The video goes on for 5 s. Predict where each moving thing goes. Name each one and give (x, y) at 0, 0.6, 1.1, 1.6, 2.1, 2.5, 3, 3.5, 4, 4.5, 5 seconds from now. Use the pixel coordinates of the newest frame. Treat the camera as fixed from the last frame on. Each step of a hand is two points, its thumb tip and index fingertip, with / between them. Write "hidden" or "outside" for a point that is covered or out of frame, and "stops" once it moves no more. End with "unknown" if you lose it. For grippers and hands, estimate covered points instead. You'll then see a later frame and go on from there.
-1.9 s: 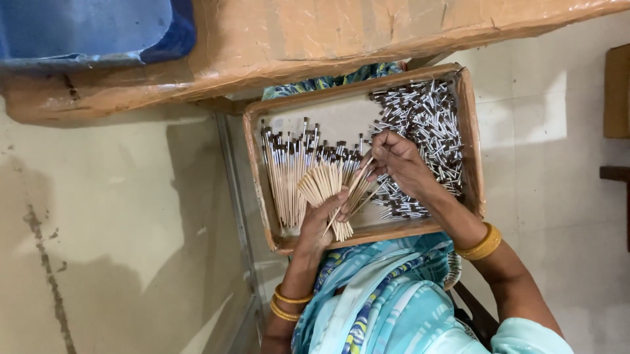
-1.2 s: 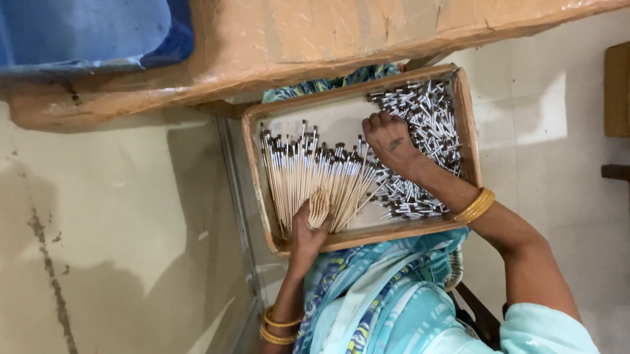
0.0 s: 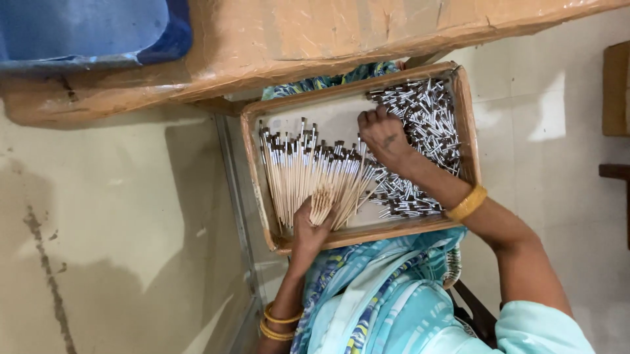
bundle of wooden brush handles: (321, 206) (322, 191) (346, 215) (309, 202) (322, 195) (343, 212) (307, 201) (323, 195) (339, 202) (312, 202) (312, 192)
left hand: (334, 210)/(330, 198) (343, 197)/(347, 190) (351, 216)/(344, 199) (329, 205)/(323, 193) (344, 201)/(346, 195) (344, 221)/(340, 201) (326, 202)/(321, 197) (345, 204)/(345, 197) (348, 210)/(344, 198) (327, 206)/(319, 191) (337, 197)/(335, 187)
right hand: (372, 131)/(369, 123) (375, 150)/(373, 152) (363, 166)/(363, 173) (369, 130)/(368, 123) (374, 156)/(372, 160) (367, 165)/(365, 170) (365, 131)/(366, 125) (370, 156)/(366, 160) (366, 170)/(364, 174) (377, 132)/(373, 121) (369, 139)/(368, 136)

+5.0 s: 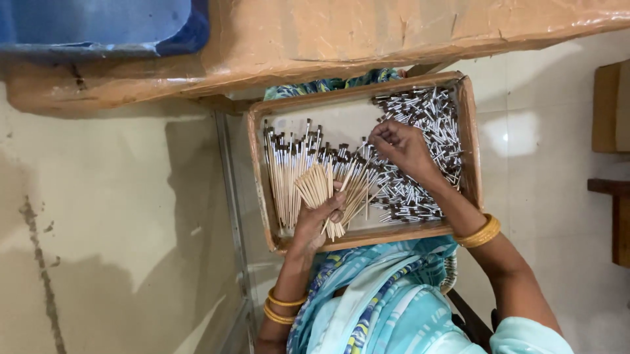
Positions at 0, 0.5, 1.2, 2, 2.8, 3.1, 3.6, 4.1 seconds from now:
bundle of wooden brush handles: (317, 190) (311, 190) (321, 190) (347, 196) (314, 193) (322, 196) (325, 198) (328, 196)
brush head with metal ferrule: hidden hidden hidden hidden hidden (371, 163) (375, 167) (382, 171)
left hand: (342, 196)/(340, 186) (333, 195)/(332, 185) (344, 196)/(344, 187) (353, 207)/(353, 189) (333, 203)/(336, 197) (345, 205)/(349, 199) (349, 210)/(346, 200) (351, 208)/(348, 202)
right hand: (376, 139)/(374, 136) (387, 149)/(379, 142) (383, 142)/(382, 141) (378, 159)/(377, 163) (364, 143)/(362, 144) (376, 154)/(374, 158) (383, 157)/(379, 162) (389, 157)/(386, 162)

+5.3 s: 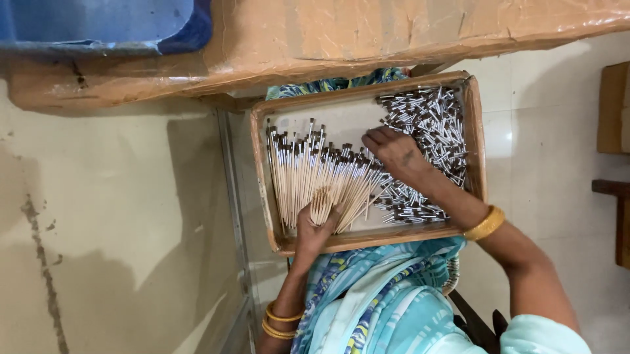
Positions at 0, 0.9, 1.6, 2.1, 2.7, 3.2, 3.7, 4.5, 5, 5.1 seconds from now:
bundle of wooden brush handles: (320, 206) (329, 195) (345, 211) (322, 200) (335, 196) (353, 207) (346, 203) (324, 196) (352, 212) (348, 212)
left hand: (338, 211)/(338, 208) (353, 206)/(356, 198) (339, 219)/(341, 199) (337, 208)/(336, 197) (357, 206)/(358, 197) (360, 214)/(361, 198) (348, 213)/(343, 193) (347, 204)/(352, 198) (351, 215)/(346, 198) (347, 218)/(344, 200)
right hand: (388, 151)/(369, 137) (390, 155)/(387, 161) (383, 166)/(383, 168) (397, 143)/(394, 140) (389, 159)/(385, 158) (385, 169)/(385, 171) (397, 142)/(400, 137) (382, 156)/(380, 155) (373, 171)/(371, 173) (373, 166)/(369, 171)

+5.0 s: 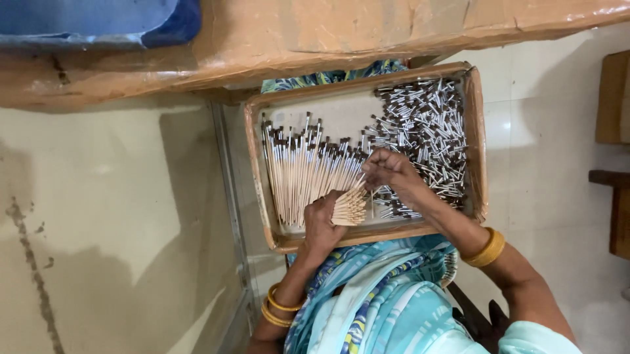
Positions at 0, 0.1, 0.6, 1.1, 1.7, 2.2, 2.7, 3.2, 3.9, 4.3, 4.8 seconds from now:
bundle of wooden brush handles: (348, 207) (344, 208) (318, 193) (335, 188) (349, 203) (319, 201) (330, 191) (331, 192) (341, 198) (331, 191) (335, 190)
left hand: (348, 210)/(342, 193) (343, 213)/(340, 196) (330, 200)/(331, 192) (356, 197)/(360, 197) (348, 213)/(346, 195) (335, 202)/(335, 197) (357, 201)/(356, 192) (357, 204)/(356, 196) (337, 211)/(330, 189) (344, 201)/(333, 179) (357, 200)/(350, 186)
right hand: (369, 165)/(367, 168) (369, 160)/(365, 165) (389, 120)/(387, 112) (392, 148)/(389, 149) (375, 161)/(374, 164) (387, 133)/(381, 125) (392, 148)/(388, 148) (387, 163)/(384, 167) (384, 140)/(375, 131) (379, 141)/(378, 134) (384, 148)/(387, 143)

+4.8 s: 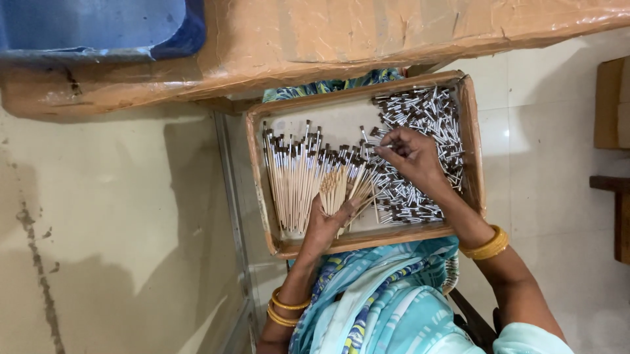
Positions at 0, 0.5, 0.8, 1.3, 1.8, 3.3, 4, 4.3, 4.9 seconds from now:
bundle of wooden brush handles: (334, 193) (327, 191) (331, 197) (336, 200) (325, 195) (353, 207) (320, 201) (317, 194) (324, 195)
brush head with metal ferrule: (384, 148) (379, 163) (375, 173) hidden hidden hidden hidden hidden hidden
left hand: (356, 201)/(349, 188) (352, 202)/(357, 194) (357, 204)/(355, 195) (343, 212)/(339, 196) (338, 203)/(342, 197) (361, 204)/(360, 196) (336, 207)/(335, 202) (340, 203)/(339, 193) (348, 203)/(346, 196)
right hand: (381, 150)/(384, 145) (388, 154)/(383, 157) (380, 166)/(375, 171) (370, 143)/(366, 132) (369, 149)/(370, 146) (380, 167)/(381, 169) (392, 139)/(382, 133) (381, 138)/(379, 132) (377, 159)/(374, 160)

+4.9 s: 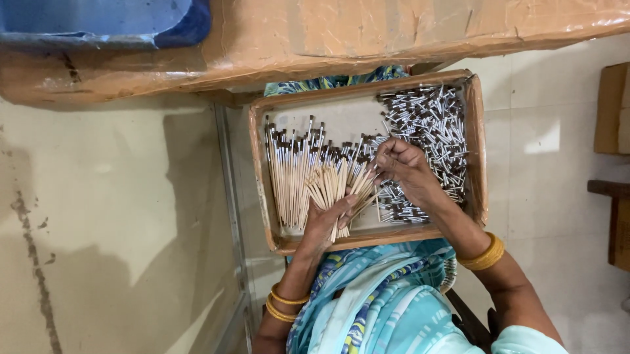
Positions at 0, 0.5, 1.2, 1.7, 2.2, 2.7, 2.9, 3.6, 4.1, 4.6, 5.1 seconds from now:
bundle of wooden brush handles: (327, 191) (325, 192) (323, 187) (326, 185) (336, 193) (334, 194) (335, 194) (350, 214) (325, 199) (322, 195) (333, 197)
left hand: (351, 200)/(350, 193) (351, 200)/(346, 192) (336, 194)/(335, 185) (346, 195)/(350, 190) (355, 202)/(361, 197) (357, 203)/(360, 197) (357, 202)/(360, 197) (350, 219)/(348, 201) (336, 206)/(335, 198) (341, 200)/(343, 196) (356, 209)/(355, 201)
right hand: (383, 157)/(380, 157) (374, 165)/(374, 166) (398, 131)/(390, 112) (389, 145)/(389, 143) (388, 165)/(386, 169) (397, 160)/(395, 164) (397, 159)/(395, 165) (374, 163)/(373, 169) (396, 131)/(388, 123) (374, 150)/(374, 145) (376, 160)/(373, 158)

